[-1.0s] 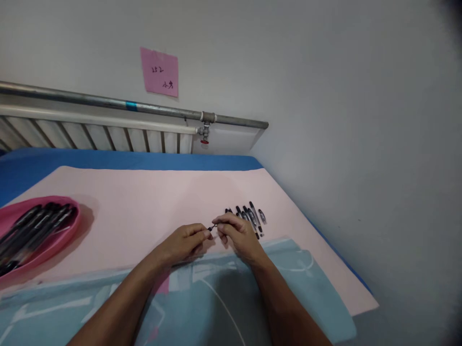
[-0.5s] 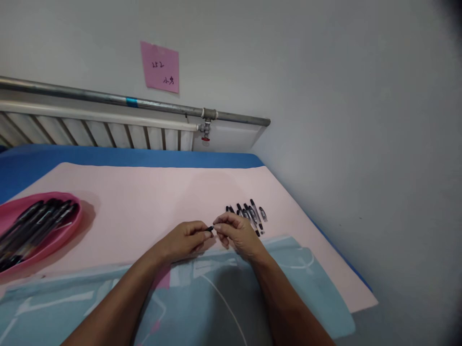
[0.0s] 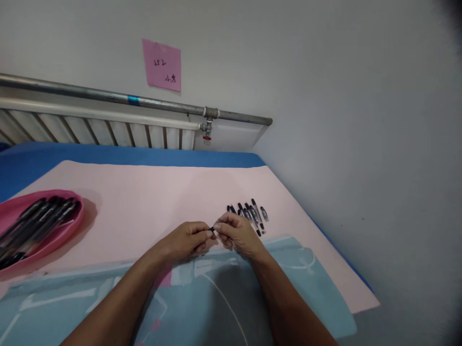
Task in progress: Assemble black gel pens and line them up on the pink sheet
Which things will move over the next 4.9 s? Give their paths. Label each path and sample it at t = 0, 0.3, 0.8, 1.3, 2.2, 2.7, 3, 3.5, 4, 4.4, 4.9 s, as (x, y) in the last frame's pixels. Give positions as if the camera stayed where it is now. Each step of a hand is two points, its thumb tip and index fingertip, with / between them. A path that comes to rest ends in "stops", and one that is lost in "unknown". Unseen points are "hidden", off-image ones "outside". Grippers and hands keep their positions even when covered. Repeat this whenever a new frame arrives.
black gel pen: (209, 230) (209, 226) (209, 227) (209, 227) (208, 227) (210, 226) (206, 224) (203, 223) (203, 225) (205, 225) (207, 228)
clear and black pen cap: (230, 209) (230, 209) (230, 209) (230, 209) (230, 209) (230, 209) (230, 210) (230, 212) (224, 216) (221, 221) (225, 212)
left hand: (214, 231)/(208, 244) (213, 228)/(212, 238) (213, 227)/(209, 238) (214, 229)/(207, 241) (213, 230)/(209, 241) (210, 231)/(209, 234) (207, 227)/(205, 231) (203, 225)/(201, 231) (205, 228)/(204, 232) (207, 228)/(208, 230) (208, 230)/(208, 235)
right hand: (215, 224)/(218, 227) (216, 220)/(213, 220) (214, 221)/(214, 222) (214, 220)/(212, 223) (213, 221)/(214, 225) (214, 219)/(216, 224) (226, 209)/(224, 212) (232, 216)/(227, 214) (227, 219)/(225, 216) (224, 226)/(223, 225) (223, 214)/(226, 215)

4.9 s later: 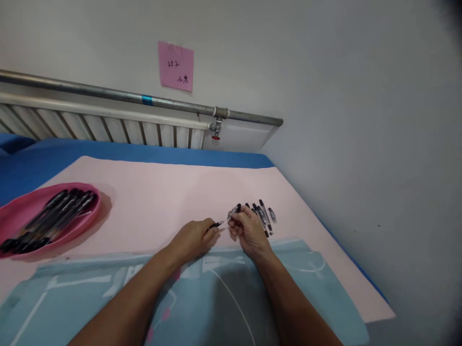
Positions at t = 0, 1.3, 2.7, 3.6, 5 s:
clear and black pen cap: (234, 211) (226, 221) (217, 221) hidden hidden
clear and black pen barrel: (239, 211) (239, 211) (239, 211) (239, 211) (207, 224)
black ink refill: hidden hidden hidden (247, 218) (232, 212)
right hand: (232, 213)/(235, 214) (220, 223)/(221, 224) (218, 213)/(219, 217) (256, 209)/(253, 209) (237, 216)/(233, 213)

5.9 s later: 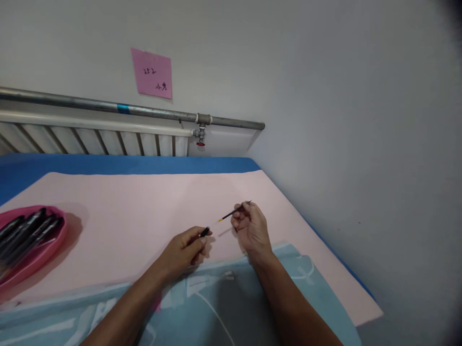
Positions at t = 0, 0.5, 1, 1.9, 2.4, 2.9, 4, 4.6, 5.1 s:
clear and black pen barrel: (202, 235) (204, 236) (204, 237) (200, 232) (200, 232) (201, 232) (209, 244) (208, 248) (204, 242)
black ink refill: (231, 213) (228, 216) (231, 217) (207, 223) (207, 224) (207, 224) hidden hidden hidden
left hand: (209, 236)/(213, 235) (211, 239)/(215, 237) (210, 241)/(215, 239) (205, 235)/(209, 235) (204, 234)/(208, 235) (204, 235)/(208, 238) (209, 248)/(214, 254) (206, 252)/(207, 262) (206, 246)/(203, 257)
right hand: (244, 202)/(246, 207) (240, 205)/(242, 207) (243, 206)/(245, 206) (226, 216)/(222, 213) (246, 220)/(241, 223) (244, 237)/(241, 240) (221, 238)/(216, 236) (214, 247)/(214, 244) (213, 237)/(210, 233)

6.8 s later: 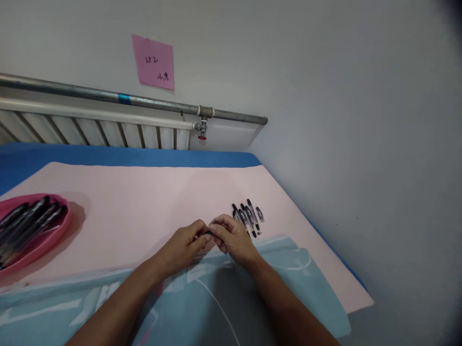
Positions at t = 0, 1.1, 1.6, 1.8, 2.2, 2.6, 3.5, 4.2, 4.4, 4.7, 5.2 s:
clear and black pen cap: (235, 213) (235, 213) (235, 213) (235, 213) (235, 213) (235, 213) (217, 222) (221, 216) (213, 224) (208, 230) (207, 232)
right hand: (211, 225)/(213, 229) (211, 225)/(212, 232) (214, 224)/(214, 228) (212, 227)/(211, 226) (213, 228)/(208, 225) (214, 222)/(212, 226) (223, 226)/(220, 225) (218, 218)/(219, 220) (210, 227)/(210, 226) (215, 220)/(215, 223) (210, 226)/(214, 229)

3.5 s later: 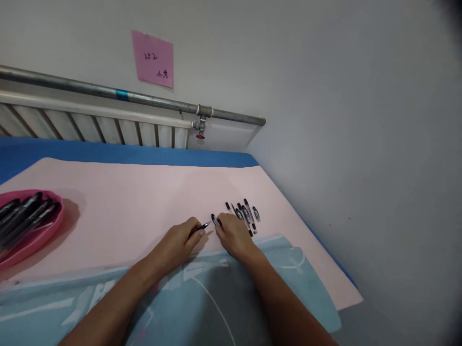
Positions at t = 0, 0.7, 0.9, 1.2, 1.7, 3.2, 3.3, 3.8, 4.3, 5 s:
clear and black pen cap: (214, 220) (219, 215) (210, 223) (205, 228) (205, 230) hidden hidden hidden hidden hidden
clear and black pen barrel: (231, 210) (231, 210) (231, 210) (231, 210) (231, 210) (231, 210) (237, 220) (226, 214) (184, 241) (187, 248)
black ink refill: hidden hidden hidden hidden hidden hidden hidden (234, 208) (234, 209) (229, 216)
left hand: (203, 231)/(201, 236) (204, 231)/(201, 237) (205, 233)/(203, 235) (206, 235)/(202, 236) (205, 235)/(208, 235) (120, 200)/(121, 193) (150, 208)/(153, 202) (194, 227)/(197, 224) (192, 220)/(189, 226) (199, 225)/(196, 233)
right hand: (220, 225)/(217, 223) (215, 216)/(216, 219) (208, 225)/(207, 224) (212, 219)/(212, 221) (207, 225)/(211, 228) (231, 213)/(227, 214) (242, 211)/(238, 212) (232, 226)/(227, 221) (232, 219)/(228, 220) (239, 227)/(234, 223)

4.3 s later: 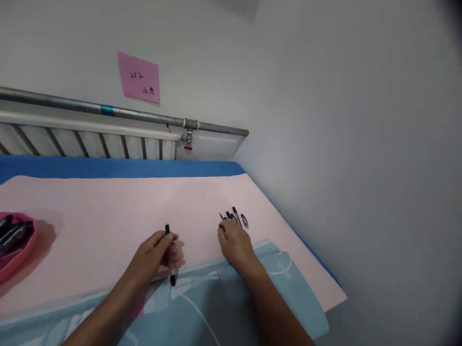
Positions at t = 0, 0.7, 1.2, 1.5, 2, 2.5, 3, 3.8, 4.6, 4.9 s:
clear and black pen barrel: (170, 256) (173, 262) (178, 271) (180, 272) (180, 273) (181, 250) (179, 248) (175, 244) (169, 247) (169, 246)
black ink refill: (222, 218) (218, 226) (223, 215) (217, 219) (216, 221) (204, 228) (200, 229) (187, 237) stops
small pen tip cone: hidden hidden (246, 239) (246, 239) (246, 239) (246, 239) hidden hidden (193, 234) (189, 232)
left hand: (178, 232)/(177, 239) (186, 238)/(183, 246) (191, 252)/(198, 248) (193, 255)/(201, 254) (195, 258)/(202, 257) (187, 251)/(195, 253) (184, 250)/(192, 251) (180, 247)/(188, 247) (177, 248)/(185, 254) (179, 249)/(182, 258)
right hand: (220, 229)/(217, 230) (228, 236)/(223, 232) (212, 225)/(213, 226) (207, 229)/(208, 230) (208, 229)/(209, 229) (202, 235)/(201, 226) (218, 225)/(222, 206) (233, 246)/(233, 249) (201, 237)/(197, 233) (197, 233)/(193, 230)

